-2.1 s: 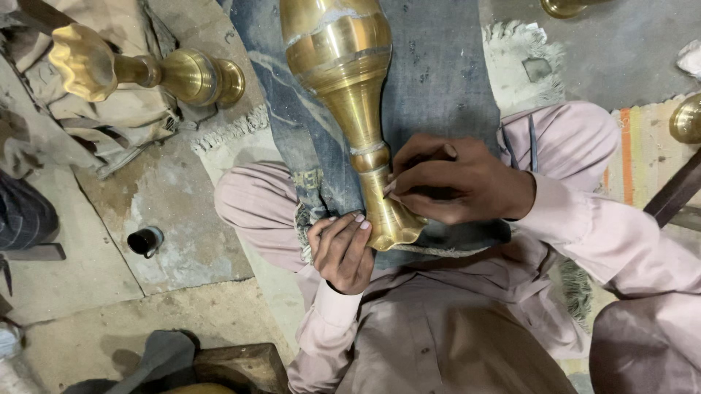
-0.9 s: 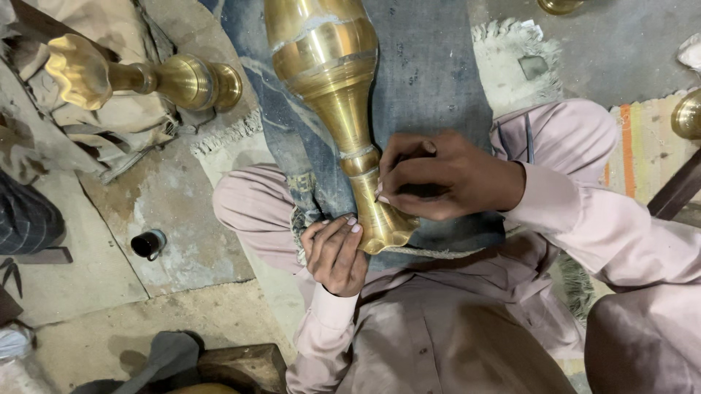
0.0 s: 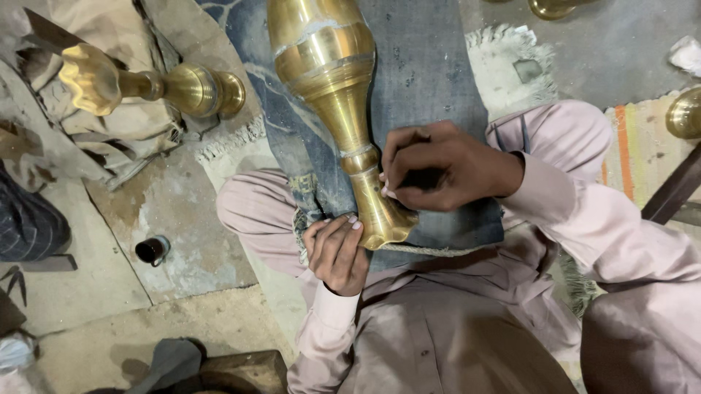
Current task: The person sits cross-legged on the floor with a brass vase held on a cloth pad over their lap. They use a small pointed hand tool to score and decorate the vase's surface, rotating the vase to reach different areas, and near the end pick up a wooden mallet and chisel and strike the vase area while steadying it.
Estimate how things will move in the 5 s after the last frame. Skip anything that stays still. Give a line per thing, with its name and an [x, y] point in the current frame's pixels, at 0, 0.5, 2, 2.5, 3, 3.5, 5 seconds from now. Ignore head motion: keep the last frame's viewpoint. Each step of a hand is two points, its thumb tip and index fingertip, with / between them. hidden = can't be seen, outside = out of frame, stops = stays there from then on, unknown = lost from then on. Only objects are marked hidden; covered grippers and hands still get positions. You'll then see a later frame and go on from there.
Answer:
large brass vase with gray seams: [334, 90] [340, 73] [333, 99] [331, 101] [332, 98] [338, 98] [363, 96]
small pointed scribing tool: [405, 166] [453, 182] [423, 196] [422, 197] [422, 199] [424, 207] [433, 221]
left hand: [352, 231]/[358, 221] [362, 224]/[374, 208] [370, 247]/[376, 243] [369, 249]/[378, 246] [375, 247]/[379, 245] [376, 249]/[382, 247] [405, 250]/[405, 244]
right hand: [395, 198]/[396, 188] [446, 191]/[451, 184] [412, 200]/[421, 194] [413, 200]/[421, 195] [415, 201]/[423, 198] [419, 210]/[429, 208] [429, 226]/[441, 224]

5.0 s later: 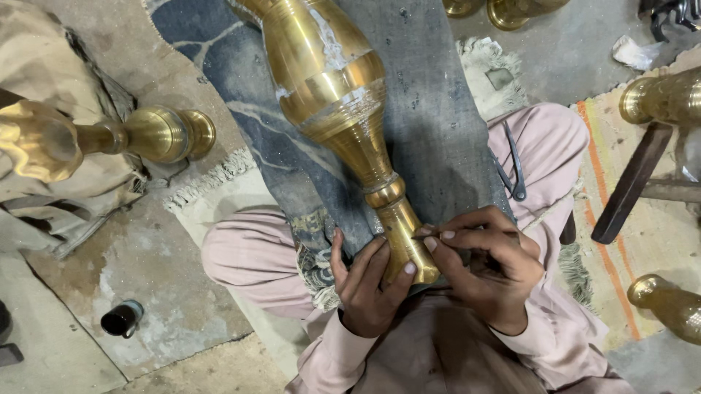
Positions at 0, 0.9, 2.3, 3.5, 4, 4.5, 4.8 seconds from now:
large brass vase with gray seams: [342, 118] [342, 116] [341, 116] [350, 113] [344, 104] [325, 80] [316, 72]
small pointed scribing tool: [436, 234] [436, 210] [437, 218] [439, 240] [464, 226] [467, 201] [448, 188]
left hand: [408, 267]/[411, 263] [405, 265]/[411, 261] [403, 268]/[410, 261] [417, 266]/[419, 259] [404, 254]/[412, 248] [375, 238]/[387, 230] [361, 232]/[367, 216]
right hand: [431, 240]/[444, 237] [435, 217]/[448, 205] [434, 224]/[449, 219] [431, 245]/[441, 235] [448, 226]/[462, 218] [441, 214]/[439, 197] [421, 198]/[417, 186]

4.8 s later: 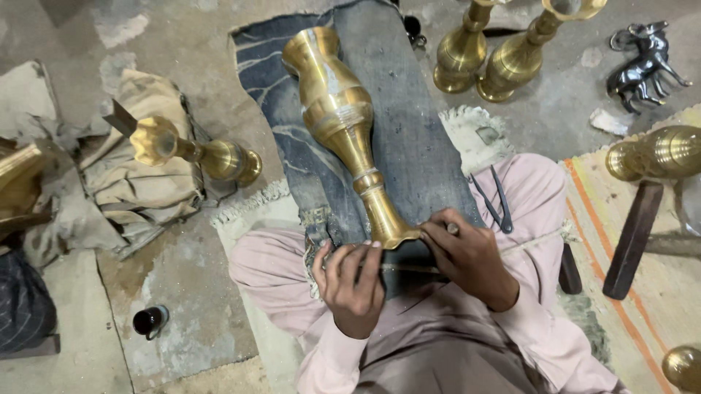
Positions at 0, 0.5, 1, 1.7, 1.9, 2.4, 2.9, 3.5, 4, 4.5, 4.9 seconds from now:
large brass vase with gray seams: [343, 127] [341, 124] [343, 124] [346, 135] [345, 135] [341, 141] [337, 163] [338, 167] [335, 169] [350, 163] [355, 159]
small pointed scribing tool: [451, 229] [444, 228] [456, 237] [452, 262] [467, 257] [464, 272] hidden hidden hidden hidden [431, 232]
left hand: [369, 262]/[375, 245] [362, 257]/[369, 240] [368, 255]/[363, 242] [368, 262]/[367, 253] [369, 267]/[366, 253] [361, 277]/[363, 263] [354, 302]/[360, 287] [356, 309]/[363, 288] [354, 314]/[361, 291] [367, 302]/[370, 277] [370, 294]/[375, 273]
right hand: [427, 238]/[422, 225] [414, 238]/[413, 222] [415, 248]/[417, 229] [426, 256]/[415, 240] [426, 256]/[422, 238] [430, 264]/[419, 250] [435, 293]/[422, 275] [428, 303]/[416, 290] [427, 317]/[414, 294] [463, 258]/[461, 212] [430, 245]/[433, 213]

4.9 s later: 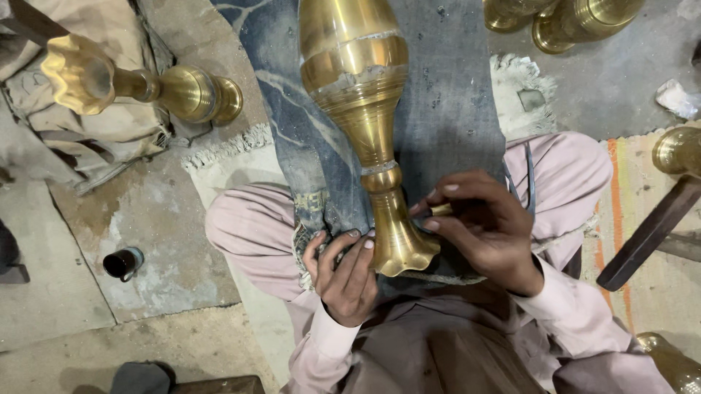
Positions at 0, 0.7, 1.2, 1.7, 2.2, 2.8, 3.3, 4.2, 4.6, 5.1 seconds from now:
large brass vase with gray seams: [360, 104] [369, 103] [370, 102] [369, 103] [366, 103] [365, 103] [368, 95] [384, 88] [396, 95] [407, 100]
small pointed scribing tool: [440, 210] [418, 197] [422, 200] [423, 204] [421, 207] [421, 206] [425, 206] [458, 184] [431, 187] [432, 184]
left hand: [361, 259]/[369, 242] [365, 253]/[375, 240] [365, 251]/[376, 240] [365, 254]/[375, 241] [363, 252]/[374, 241] [364, 254]/[373, 242] [367, 244]/[374, 232] [404, 246]/[410, 229] [419, 252]/[429, 233] [404, 245]/[405, 232]
right hand: [434, 223]/[446, 192] [418, 203]/[429, 195] [418, 206]/[427, 196] [418, 210]/[427, 201] [415, 213]/[424, 206] [420, 216]/[429, 207] [423, 216]/[430, 208] [453, 197]/[454, 166] [437, 197]/[433, 181] [434, 193]/[435, 180]

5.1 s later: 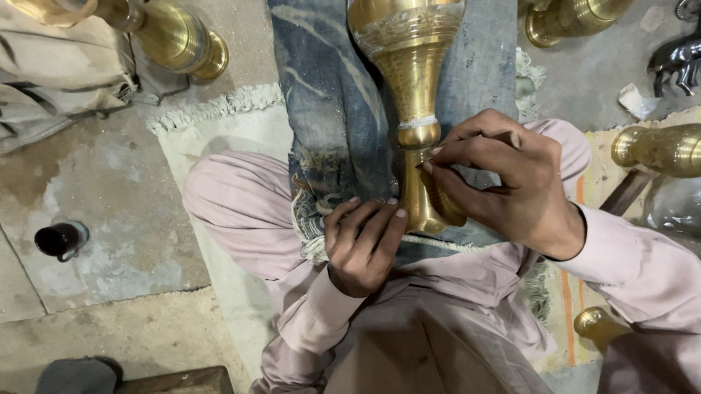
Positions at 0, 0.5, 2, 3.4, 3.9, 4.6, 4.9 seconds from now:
large brass vase with gray seams: [411, 74] [409, 77] [372, 86] [338, 87] [333, 88] [351, 80] [359, 79]
small pointed scribing tool: [435, 159] [436, 162] [434, 160] [416, 169] [420, 168] [427, 168] [432, 165]
left hand: [394, 224]/[400, 209] [399, 226]/[401, 213] [357, 232]/[371, 219] [332, 245]/[346, 232] [332, 249]/[343, 234] [343, 236]/[356, 226] [350, 233]/[361, 223]
right hand: [435, 169]/[439, 155] [433, 172]/[436, 158] [413, 187]/[409, 171] [403, 201]/[401, 188] [404, 205]/[405, 192] [402, 193]/[400, 173] [401, 188]/[403, 168]

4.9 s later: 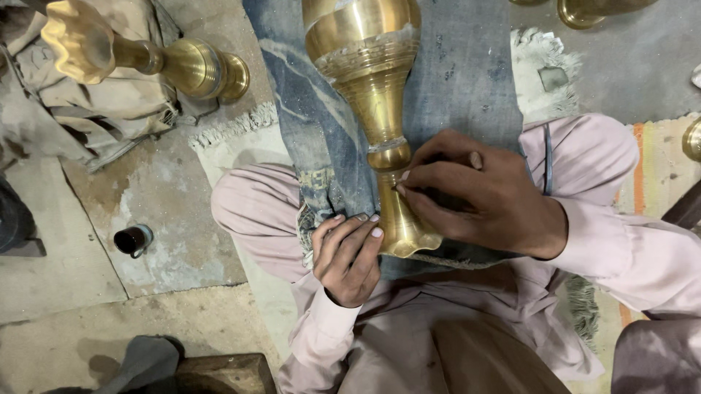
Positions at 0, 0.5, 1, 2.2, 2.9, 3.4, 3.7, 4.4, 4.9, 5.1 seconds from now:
large brass vase with gray seams: [370, 85] [370, 85] [357, 87] [345, 92] [347, 77] [357, 57] [359, 62] [352, 76] [344, 90] [344, 93]
small pointed scribing tool: [438, 173] [439, 164] [428, 172] [423, 174] [420, 168] [464, 179] [463, 182] [437, 194] [429, 200] [429, 201]
left hand: [368, 238]/[376, 229] [368, 238]/[376, 230] [358, 242]/[367, 235] [347, 248]/[356, 237] [352, 234]/[361, 220] [362, 224]/[372, 209] [381, 229]/[377, 212] [366, 235]/[386, 227] [365, 251]/[382, 243] [367, 254]/[382, 246]
right hand: [408, 196]/[407, 177] [411, 194]/[409, 179] [408, 200]/[406, 186] [409, 207]/[410, 194] [413, 191]/[412, 181] [464, 189]/[470, 175] [459, 194]/[470, 181] [428, 201]/[444, 183] [420, 202]/[431, 195] [421, 205]/[431, 197]

